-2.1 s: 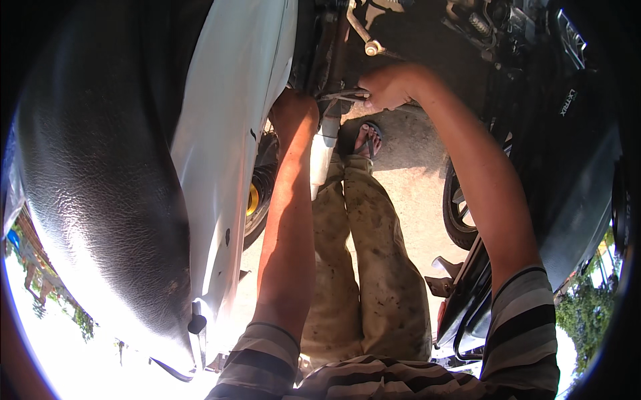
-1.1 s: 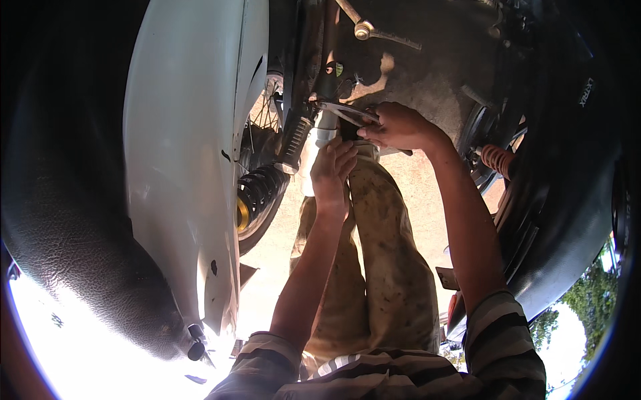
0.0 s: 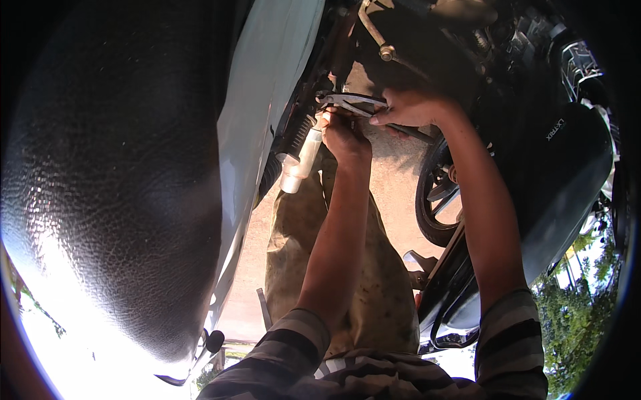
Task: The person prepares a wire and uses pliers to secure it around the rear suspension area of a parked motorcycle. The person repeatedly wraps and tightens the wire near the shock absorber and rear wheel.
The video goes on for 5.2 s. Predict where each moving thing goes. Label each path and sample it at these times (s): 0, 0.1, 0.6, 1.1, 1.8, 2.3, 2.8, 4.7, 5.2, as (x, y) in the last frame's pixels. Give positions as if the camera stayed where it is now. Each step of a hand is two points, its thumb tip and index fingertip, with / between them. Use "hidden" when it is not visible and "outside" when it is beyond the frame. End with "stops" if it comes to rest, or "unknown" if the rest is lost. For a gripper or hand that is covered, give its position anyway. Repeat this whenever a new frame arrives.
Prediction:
metal pincer pliers: (359, 103) (359, 98) (353, 101) (350, 99) (344, 120) (353, 127) (335, 137) (350, 95) (346, 96)
left hand: (330, 108)/(335, 108) (335, 108)/(338, 109) (318, 124)/(326, 133) (313, 123)/(321, 124) (318, 119)/(330, 105) (308, 79)/(312, 62) (353, 67)/(380, 62) (346, 128)/(313, 102) (347, 129)/(316, 103)
right hand: (373, 121)/(394, 125) (376, 115)/(394, 119) (371, 118)/(384, 121) (372, 112)/(376, 111) (344, 128)/(345, 119) (337, 131)/(338, 131) (352, 142)/(345, 141) (385, 117)/(360, 89) (376, 121)/(357, 91)

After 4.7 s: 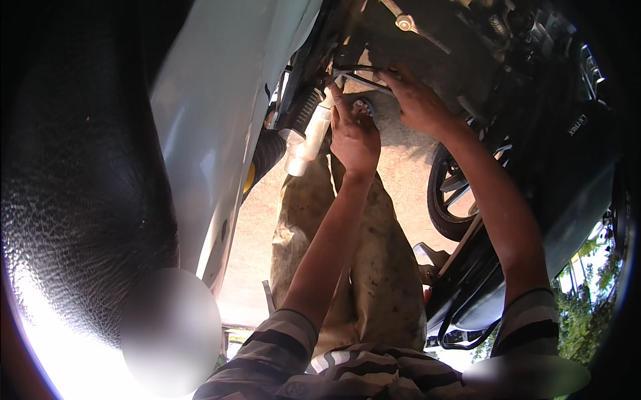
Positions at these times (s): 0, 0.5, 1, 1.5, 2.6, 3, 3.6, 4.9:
metal pincer pliers: (365, 76) (361, 77) (357, 83) (363, 74) (359, 64) (360, 67) (369, 74) (353, 60)
left hand: (360, 111)/(325, 83) (361, 113)/(328, 83) (365, 115)/(329, 82) (360, 116)/(326, 80) (364, 113)/(322, 81) (358, 114)/(323, 82) (366, 117)/(337, 88) (318, 84)/(333, 76)
right hand: (402, 101)/(375, 71) (393, 104)/(372, 72) (379, 111)/(365, 76) (405, 98)/(370, 71) (401, 75)/(362, 60) (395, 72)/(369, 55) (381, 91)/(393, 88) (381, 41)/(377, 25)

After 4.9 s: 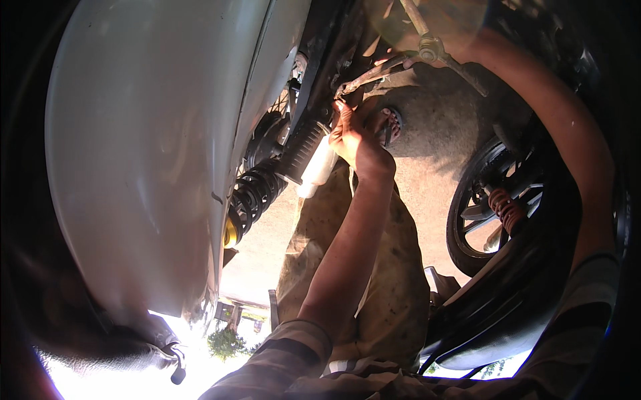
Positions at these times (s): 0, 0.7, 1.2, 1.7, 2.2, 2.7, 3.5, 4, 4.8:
metal pincer pliers: (381, 71) (388, 98) (380, 95) (390, 108) (392, 101) (386, 91) (380, 120) (386, 97) (391, 115)
left hand: (335, 104)/(354, 92) (389, 92)/(394, 88) (382, 73)/(396, 68) (392, 79)/(398, 97) (392, 141)/(390, 139) (339, 181)/(304, 173) (395, 112)/(396, 108) (384, 73)/(399, 78) (398, 92)/(401, 95)
right hand: (414, 50)/(410, 31) (431, 127)/(425, 128) (439, 119)/(423, 90) (432, 152)/(434, 148) (428, 116)/(427, 95) (426, 97)/(418, 71) (415, 155)/(428, 159) (427, 107)/(430, 80) (418, 150)/(425, 151)

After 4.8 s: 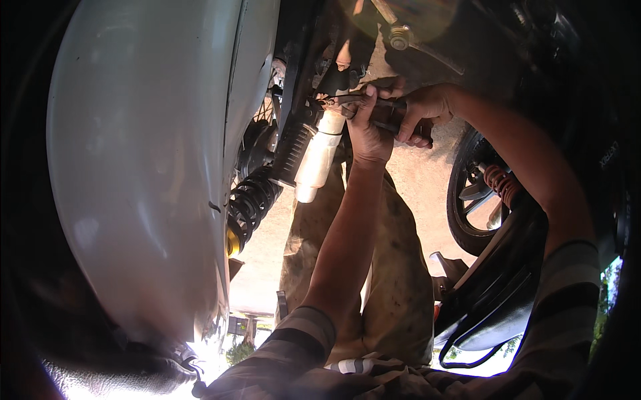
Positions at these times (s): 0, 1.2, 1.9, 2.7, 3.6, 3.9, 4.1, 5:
metal pincer pliers: (371, 107) (369, 101) (354, 100) (361, 125) (388, 131) (380, 114) (367, 81) (403, 106)
left hand: (373, 83)/(377, 85) (361, 78)/(369, 94) (351, 75)/(363, 79) (358, 104)/(363, 101) (369, 94)/(379, 101) (372, 87)/(375, 79) (373, 63)/(381, 64) (326, 180)/(302, 177)
right hand: (402, 137)/(410, 137) (405, 136)/(409, 129) (394, 107)/(380, 89) (388, 160)/(389, 143) (415, 169)/(418, 160) (407, 141)/(406, 136) (410, 81)/(402, 74) (397, 173)/(418, 140)

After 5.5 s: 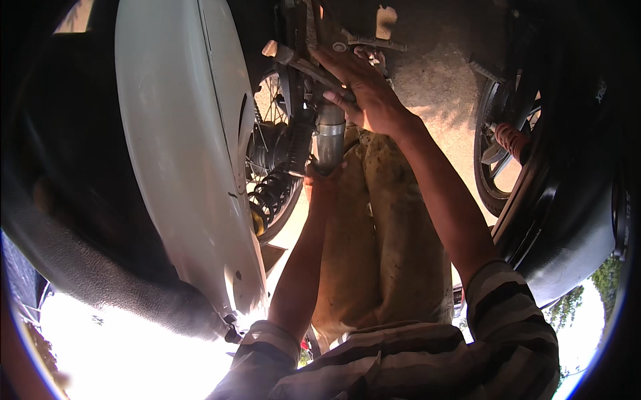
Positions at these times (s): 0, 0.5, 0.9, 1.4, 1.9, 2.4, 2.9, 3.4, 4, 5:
metal pincer pliers: (314, 72) (362, 85) (369, 108) (362, 118) (360, 110) (371, 101) (374, 110) (375, 115) (360, 96) (361, 89)
left hand: (346, 166)/(324, 169) (348, 162)/(324, 161) (350, 165)/(324, 166) (349, 165)/(323, 166) (346, 176)/(322, 168) (357, 177)/(356, 166) (372, 118)/(374, 112) (363, 113)/(373, 104) (350, 89)/(363, 75) (371, 74)/(364, 66)
right hand: (327, 91)/(315, 50) (381, 105)/(370, 79) (391, 130)/(374, 96) (390, 133)/(369, 102) (385, 119)/(380, 104) (396, 109)/(389, 107) (413, 126)/(387, 93) (404, 127)/(397, 110) (393, 99)/(378, 85) (404, 95)/(383, 84)

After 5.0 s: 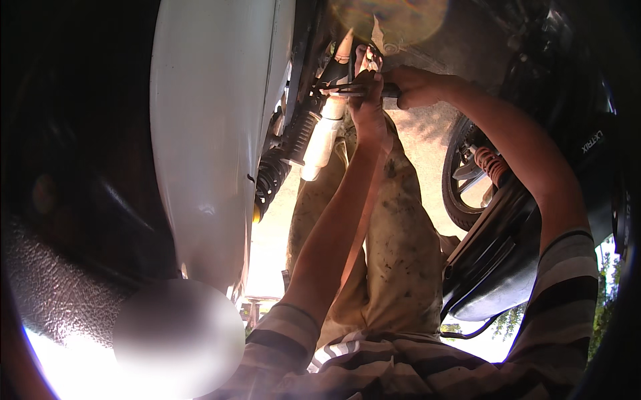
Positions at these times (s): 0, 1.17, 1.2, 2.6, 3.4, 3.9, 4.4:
metal pincer pliers: (359, 90) (352, 118) (338, 122) (339, 119) (339, 143) (365, 143) (327, 233)
left hand: (376, 78)/(368, 68) (322, 192)/(327, 187) (320, 194)/(325, 189) (325, 178)/(308, 155) (315, 201)/(286, 172) (318, 175)/(300, 144) (308, 219)/(306, 201)
right hand: (398, 104)/(380, 89) (346, 143)/(348, 137) (345, 140)/(347, 134) (348, 133)/(352, 130) (337, 126)/(321, 120) (348, 154)/(351, 152) (322, 243)/(329, 236)

